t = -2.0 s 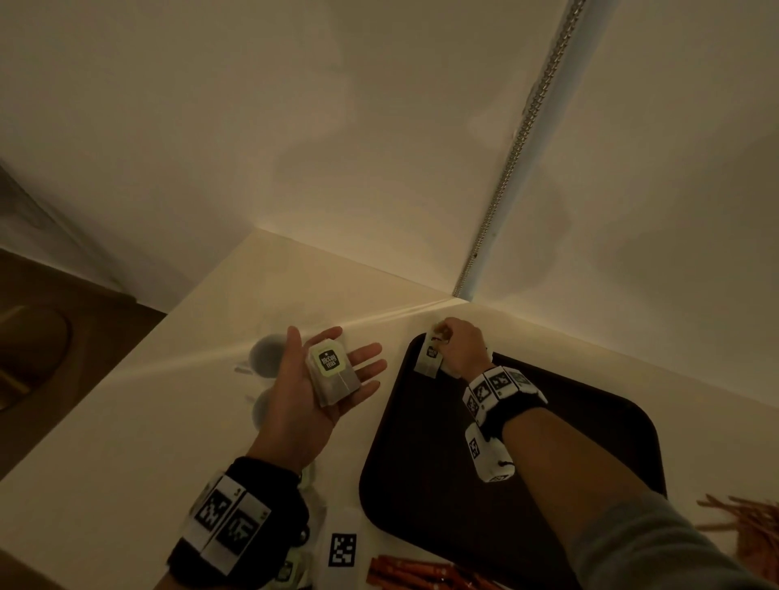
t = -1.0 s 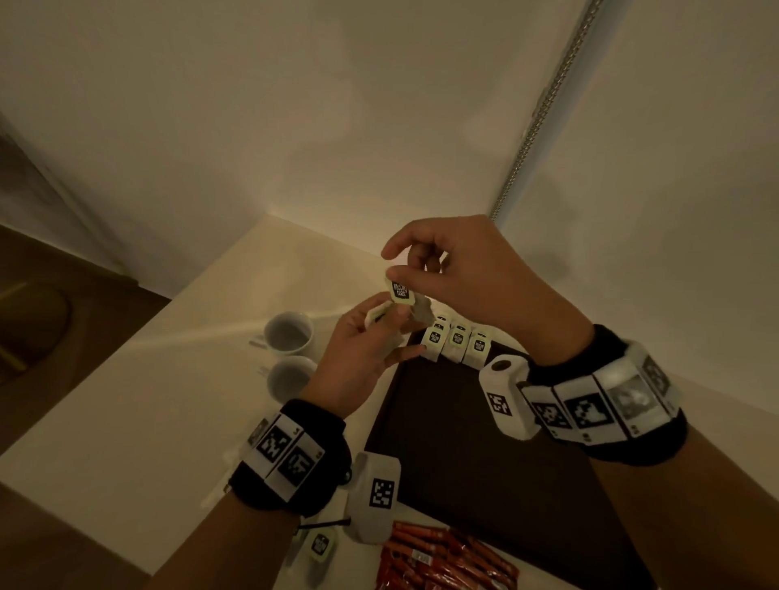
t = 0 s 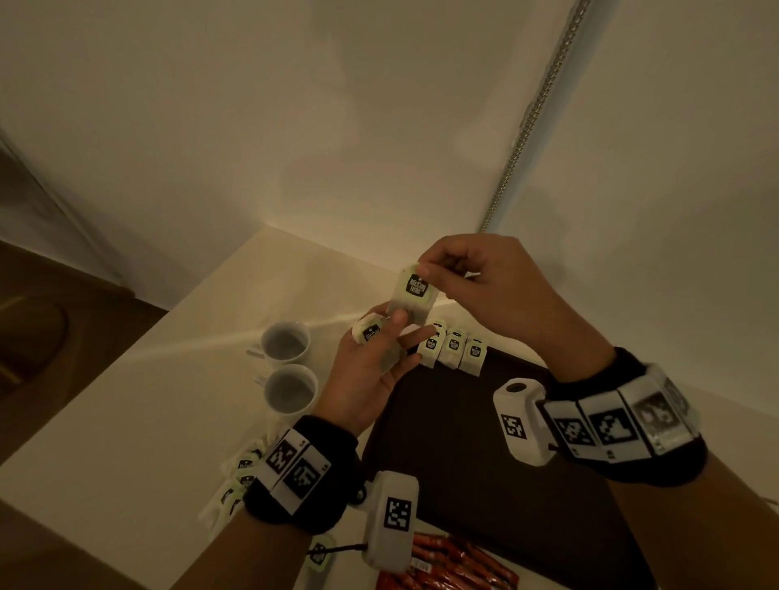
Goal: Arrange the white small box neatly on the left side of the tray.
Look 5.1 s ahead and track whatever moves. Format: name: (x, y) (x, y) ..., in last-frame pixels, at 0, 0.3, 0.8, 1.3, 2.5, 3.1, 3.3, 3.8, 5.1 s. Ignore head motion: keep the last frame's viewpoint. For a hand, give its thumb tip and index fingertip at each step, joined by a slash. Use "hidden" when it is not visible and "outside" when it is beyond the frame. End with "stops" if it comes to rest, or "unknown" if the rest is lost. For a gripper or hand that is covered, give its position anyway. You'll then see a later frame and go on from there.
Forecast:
white tea bag packet: (414, 294) (447, 344) (448, 364) stops
white tea bag packet: (374, 335) (333, 341) (327, 342) (355, 346) (410, 299) (413, 301) (414, 307) (443, 297) (468, 366)
left hand: (398, 310)/(406, 301) (309, 300)/(353, 298) (297, 304)/(341, 302) (315, 296)/(365, 306) (424, 315)/(432, 297) (432, 327)/(423, 290) (430, 306)/(425, 286) (447, 315)/(454, 296) (204, 482)/(223, 475)
right hand: (419, 265)/(416, 271) (457, 331)/(450, 325) (459, 355)/(458, 351) (440, 312)/(440, 310) (399, 256)/(387, 245) (405, 270)/(409, 269) (403, 280)/(417, 278) (432, 265)/(444, 269) (464, 349)/(470, 341)

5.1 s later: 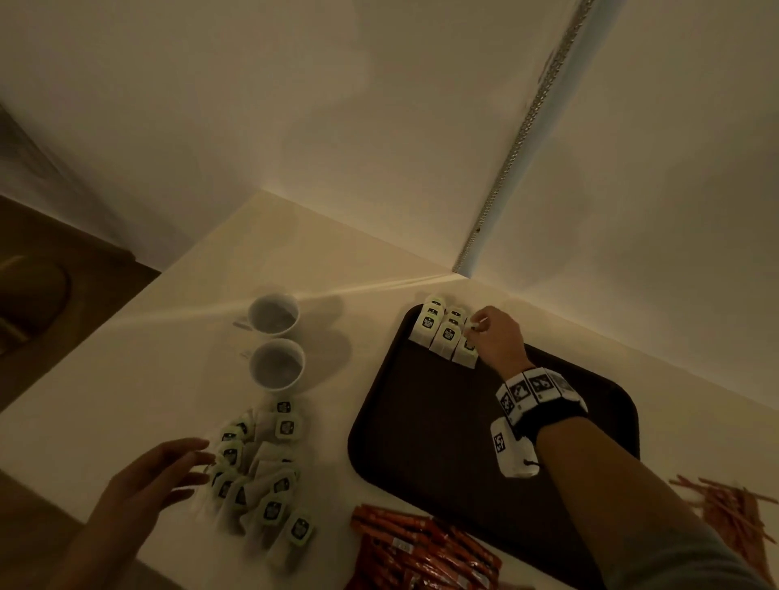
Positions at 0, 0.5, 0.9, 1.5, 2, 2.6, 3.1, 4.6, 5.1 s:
white tea bag packet: hidden hidden hidden (271, 467) (297, 408) (334, 359) (327, 335) (382, 317) (402, 298)
white tea bag packet: hidden hidden hidden hidden hidden hidden (320, 384) (334, 330) (352, 331)
white tea bag packet: hidden hidden hidden hidden hidden hidden hidden (311, 322) (330, 327)
left hand: (184, 455)/(205, 449) (164, 502)/(185, 491) (128, 533)/(152, 518) (191, 454)/(215, 455) (280, 377)/(330, 398) (316, 332)/(357, 344) (282, 317)/(356, 337) (367, 326)/(374, 299) (381, 322)/(386, 308)
right hand: (463, 330)/(471, 322) (279, 514)/(281, 445) (258, 530)/(258, 466) (259, 476)/(265, 456) (290, 420)/(289, 359) (342, 341)/(346, 335) (338, 316)/(337, 310) (378, 297)/(376, 295) (413, 276)/(412, 271)

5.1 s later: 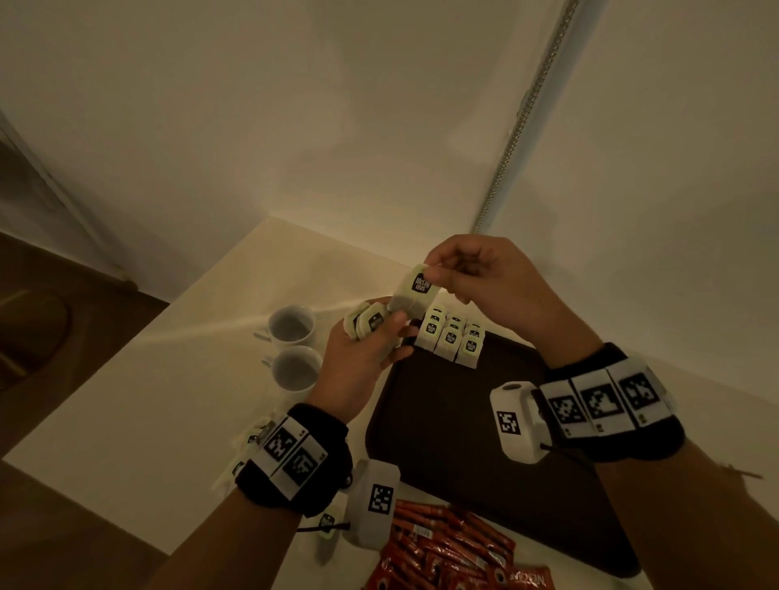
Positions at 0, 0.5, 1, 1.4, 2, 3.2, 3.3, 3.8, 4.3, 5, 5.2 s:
white tea bag packet: (415, 293) (418, 362) (423, 345) stops
white tea bag packet: (374, 322) (341, 321) (339, 319) (365, 314) (399, 284) (433, 293) (439, 320) (447, 353) stops
white tea bag packet: hidden hidden hidden hidden (379, 318) (351, 321) (344, 324) (339, 328) (366, 323) (409, 270) (414, 276)
white tea bag packet: (355, 320) (313, 312) (326, 309) (338, 306) (357, 302) (332, 308) hidden hidden hidden (359, 302) (376, 306)
left hand: (399, 313)/(401, 302) (329, 293)/(353, 289) (320, 291)/(356, 292) (348, 281)/(378, 287) (381, 283)/(398, 281) (353, 287)/(372, 292) (333, 287)/(362, 297) (320, 293)/(359, 306) (343, 280)/(393, 304) (393, 288)/(398, 274) (408, 299)/(413, 289)
right hand: (425, 272)/(424, 267) (427, 351)/(426, 348) (436, 333)/(434, 331) (364, 309)/(367, 293) (384, 259)/(380, 255) (442, 274)/(436, 271) (451, 307)/(444, 302) (457, 344)/(455, 342) (407, 293)/(409, 283) (398, 248)/(397, 243) (393, 240)/(392, 230)

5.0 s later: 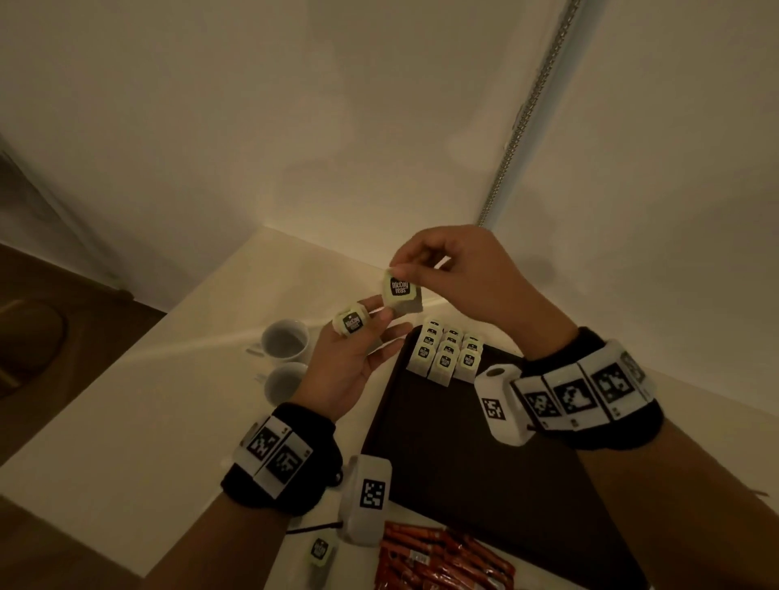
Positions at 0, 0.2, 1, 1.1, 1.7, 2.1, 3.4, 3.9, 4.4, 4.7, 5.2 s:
white tea bag packet: (402, 293) (407, 299) (402, 296) (404, 296) (464, 392) (465, 375) stops
white tea bag packet: (352, 322) (369, 329) (352, 319) (356, 318) (332, 345) (339, 343) (394, 299) (392, 309) (393, 314) (415, 359) (417, 371)
left hand: (387, 309)/(393, 293) (402, 321)/(407, 310) (397, 311)/(395, 292) (398, 308)/(397, 291) (311, 304)/(359, 310) (319, 303)/(366, 311) (424, 319)/(426, 310) (395, 320)/(405, 312) (396, 333)/(396, 314) (315, 374)/(320, 369) (201, 480)/(218, 470)
right hand: (392, 269)/(390, 264) (385, 261)/(385, 252) (414, 267)/(403, 267) (418, 271)/(407, 267) (472, 380)/(468, 376) (475, 365)/(473, 362) (383, 256)/(380, 246) (389, 275)/(385, 271) (401, 297)/(399, 294) (422, 344)/(418, 341) (431, 360)/(429, 357)

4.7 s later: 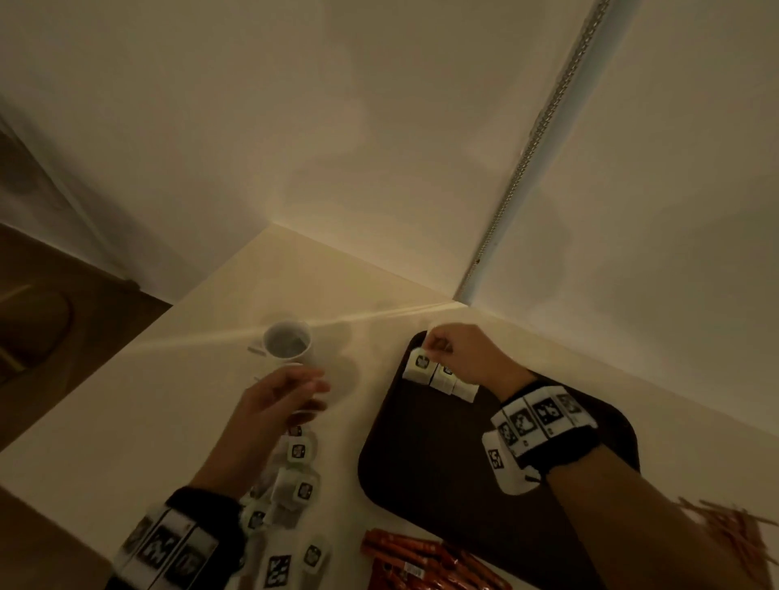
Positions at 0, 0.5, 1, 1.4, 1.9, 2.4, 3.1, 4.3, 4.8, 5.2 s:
white tea bag packet: hidden (294, 490) (294, 490) (292, 492) (290, 494) (296, 451) (371, 377) (386, 356) (382, 346) (391, 321)
white tea bag packet: hidden hidden hidden hidden hidden hidden (331, 406) (332, 355) (330, 349) (349, 353)
left hand: (317, 379)/(322, 374) (196, 480)/(213, 471) (187, 501)/(207, 492) (178, 528)/(199, 515) (210, 497)/(227, 492) (283, 388)/(339, 436) (348, 362)/(362, 358) (374, 336)/(376, 338) (374, 327)/(376, 333) (396, 343)/(393, 314)
right hand: (427, 351)/(424, 348) (435, 367)/(433, 365) (387, 375)/(391, 368) (270, 530)/(287, 455) (287, 509)/(292, 476) (285, 464)/(275, 420) (376, 352)/(370, 349) (380, 334)/(393, 337) (389, 324)/(396, 329) (398, 304)/(395, 298)

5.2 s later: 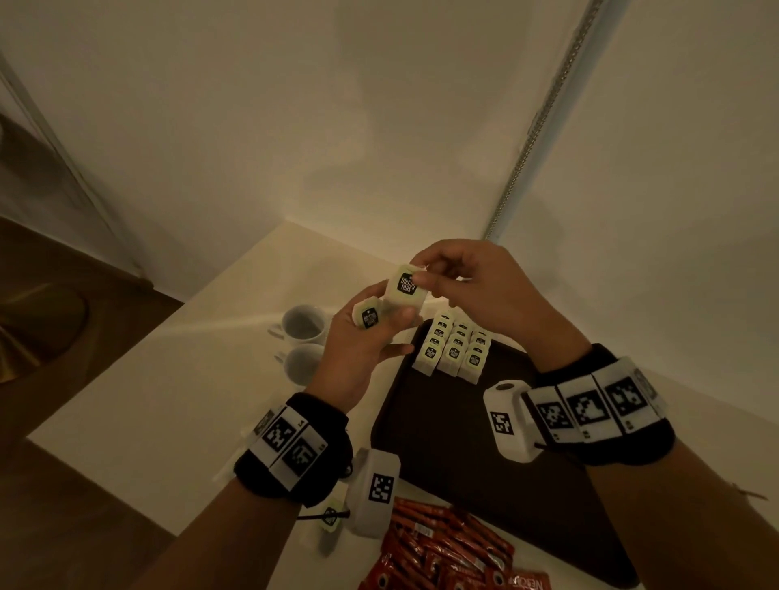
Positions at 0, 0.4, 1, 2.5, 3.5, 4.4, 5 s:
white tea bag packet: (405, 288) (429, 302) (448, 372) stops
white tea bag packet: (369, 316) (368, 329) (348, 337) (418, 283) (456, 326) (469, 372) (457, 378)
left hand: (410, 306)/(407, 284) (396, 309)/(400, 304) (324, 300)/(368, 310) (435, 296)/(439, 294) (379, 321)/(382, 308) (246, 425)/(263, 419) (274, 462)/(274, 453)
right hand: (412, 274)/(409, 269) (440, 281)/(436, 280) (459, 362)/(458, 359) (414, 259)/(416, 261) (468, 316)/(462, 314) (473, 359)/(477, 354) (321, 545)/(300, 508)

